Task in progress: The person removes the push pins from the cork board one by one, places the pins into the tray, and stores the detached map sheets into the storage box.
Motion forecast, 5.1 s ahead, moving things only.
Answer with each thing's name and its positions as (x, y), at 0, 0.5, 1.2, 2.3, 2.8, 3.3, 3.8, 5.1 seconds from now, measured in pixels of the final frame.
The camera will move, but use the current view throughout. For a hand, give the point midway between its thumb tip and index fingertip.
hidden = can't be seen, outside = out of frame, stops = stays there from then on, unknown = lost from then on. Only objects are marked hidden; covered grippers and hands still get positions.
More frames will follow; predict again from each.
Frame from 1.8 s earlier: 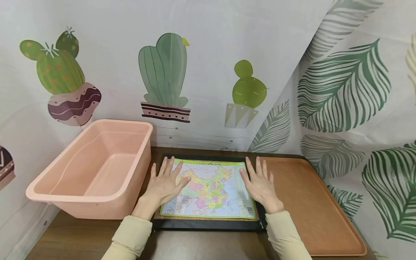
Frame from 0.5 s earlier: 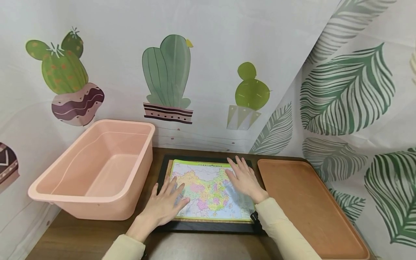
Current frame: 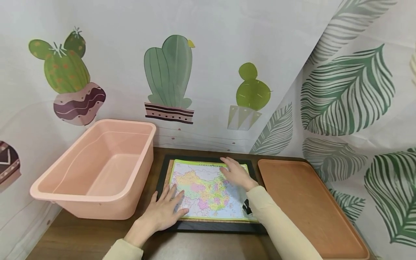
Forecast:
small push pin: (213, 165) (213, 165) (213, 165) (213, 165) (213, 166) (214, 166) (214, 165) (223, 164)
left hand: (186, 201) (184, 209) (183, 211) unknown

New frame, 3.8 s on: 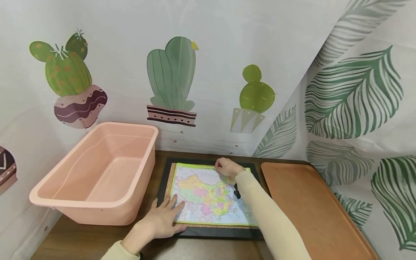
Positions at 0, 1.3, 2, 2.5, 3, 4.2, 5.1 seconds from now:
small push pin: (216, 168) (226, 167) (247, 175) (267, 179) (281, 183) (294, 188) (293, 187)
right hand: (217, 170) (228, 167) (250, 177) (270, 181) (284, 184) (297, 190) (300, 183)

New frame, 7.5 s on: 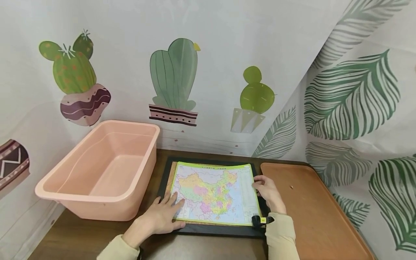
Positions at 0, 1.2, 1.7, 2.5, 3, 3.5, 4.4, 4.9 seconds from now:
green-bordered map sheet: (214, 193) (216, 191) (216, 189) (216, 180) (220, 175) (219, 172) (215, 170) (209, 168)
right hand: (254, 182) (256, 179) (256, 177) (259, 172) (262, 170) (262, 170) (259, 167) (254, 166)

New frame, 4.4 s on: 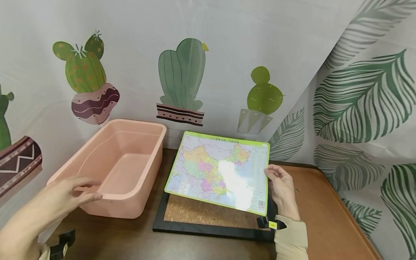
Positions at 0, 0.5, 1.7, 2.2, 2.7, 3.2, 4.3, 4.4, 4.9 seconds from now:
green-bordered map sheet: (221, 170) (215, 168) (198, 152) (178, 146) (162, 147) (142, 154) (140, 162) (139, 162) (137, 167)
right hand: (266, 169) (261, 168) (248, 156) (230, 143) (212, 133) (187, 133) (169, 134) (166, 135) (163, 140)

